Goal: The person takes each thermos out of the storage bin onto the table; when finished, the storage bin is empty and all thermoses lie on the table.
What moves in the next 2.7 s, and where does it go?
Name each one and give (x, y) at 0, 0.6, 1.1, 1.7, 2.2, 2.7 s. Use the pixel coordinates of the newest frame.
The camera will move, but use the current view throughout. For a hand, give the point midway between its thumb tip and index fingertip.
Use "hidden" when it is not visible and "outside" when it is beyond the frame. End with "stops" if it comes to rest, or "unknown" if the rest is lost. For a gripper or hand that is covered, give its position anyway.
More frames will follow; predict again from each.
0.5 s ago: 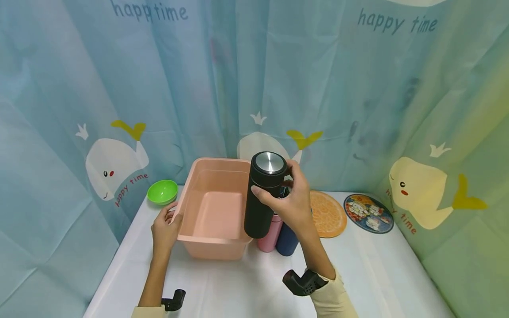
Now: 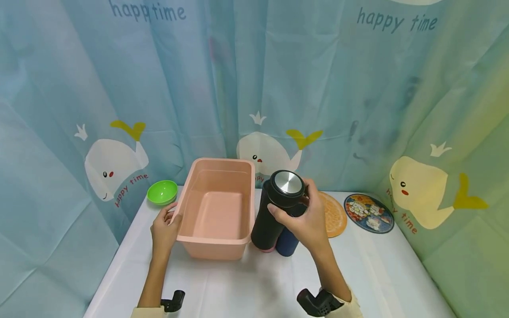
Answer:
black thermos with silver lid: (275, 210) (280, 230) (278, 242) (271, 246) stops
right hand: (290, 194) (293, 215) (290, 230) (283, 235) stops

